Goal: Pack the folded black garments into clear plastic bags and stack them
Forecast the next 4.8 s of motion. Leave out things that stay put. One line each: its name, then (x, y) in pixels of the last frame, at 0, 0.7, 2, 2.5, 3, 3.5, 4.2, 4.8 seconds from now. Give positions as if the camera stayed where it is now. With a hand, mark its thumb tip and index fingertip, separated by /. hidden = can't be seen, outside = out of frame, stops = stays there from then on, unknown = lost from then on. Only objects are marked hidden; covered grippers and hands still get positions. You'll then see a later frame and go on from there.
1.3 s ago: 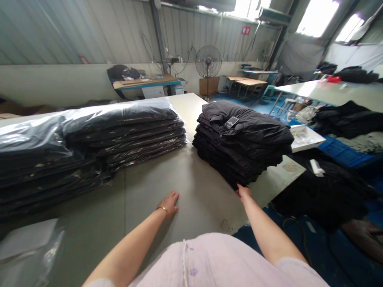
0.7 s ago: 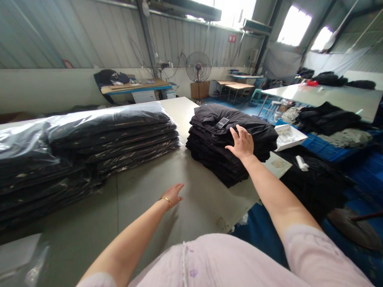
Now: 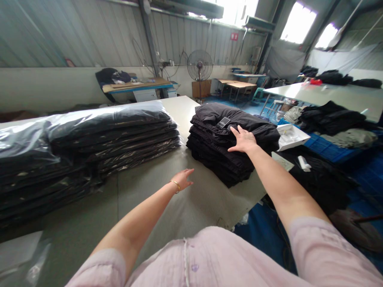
folded black garment with tag: (235, 124) (226, 135) (134, 230) (137, 225) (130, 238) (133, 237) (130, 234) (130, 232)
left hand: (192, 183)/(194, 169) (186, 164)/(192, 167) (71, 278)/(69, 278) (85, 262)/(72, 264) (94, 271)/(98, 255) (129, 267)/(134, 256) (138, 247)/(141, 234) (138, 236)/(137, 237)
right hand: (229, 146)/(232, 127) (228, 149)/(221, 143) (184, 243)/(167, 231) (190, 234)/(175, 222) (154, 240)/(157, 229) (148, 247)/(147, 228) (144, 255)/(143, 241) (143, 234)/(150, 229)

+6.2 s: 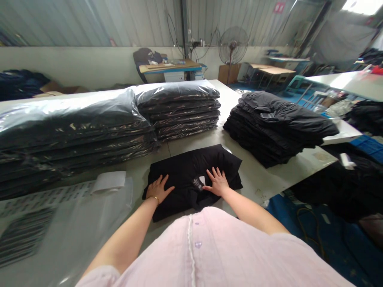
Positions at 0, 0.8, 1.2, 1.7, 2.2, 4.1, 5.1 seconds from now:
folded black garment with tag: (191, 179) (204, 188) (205, 187) (204, 187) (204, 193) (207, 191) (207, 191)
white strip of barcode labels: (57, 195) (57, 195) (57, 195) (57, 195) (57, 195) hidden (105, 226)
clear plastic bag with printed text: (42, 242) (42, 242) (42, 242) (42, 242) (42, 242) (39, 259) (41, 249)
left hand: (174, 187)/(168, 176) (181, 219)/(182, 205) (178, 224)/(180, 209) (174, 227)/(177, 211) (114, 220)/(118, 214) unknown
right hand: (203, 187)/(207, 170) (194, 190)/(199, 178) (188, 202)/(194, 186) (190, 203)/(194, 187) (179, 202)/(181, 188) (123, 218)/(122, 215) (125, 219)/(124, 214)

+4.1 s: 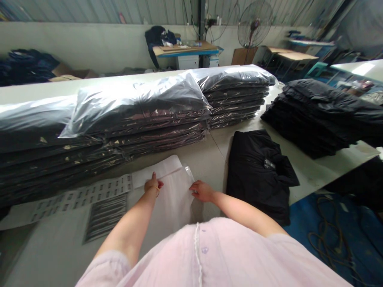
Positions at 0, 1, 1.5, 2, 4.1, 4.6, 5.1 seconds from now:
white strip of barcode labels: hidden (149, 204) (167, 212) (169, 208) (140, 245) (144, 252) (146, 249)
clear plastic bag with printed text: (108, 227) (107, 220) (102, 224) (102, 224) (102, 224) (106, 229) (128, 210)
right hand: (193, 194)/(190, 191) (193, 195)/(190, 191) (190, 174)/(190, 173) unknown

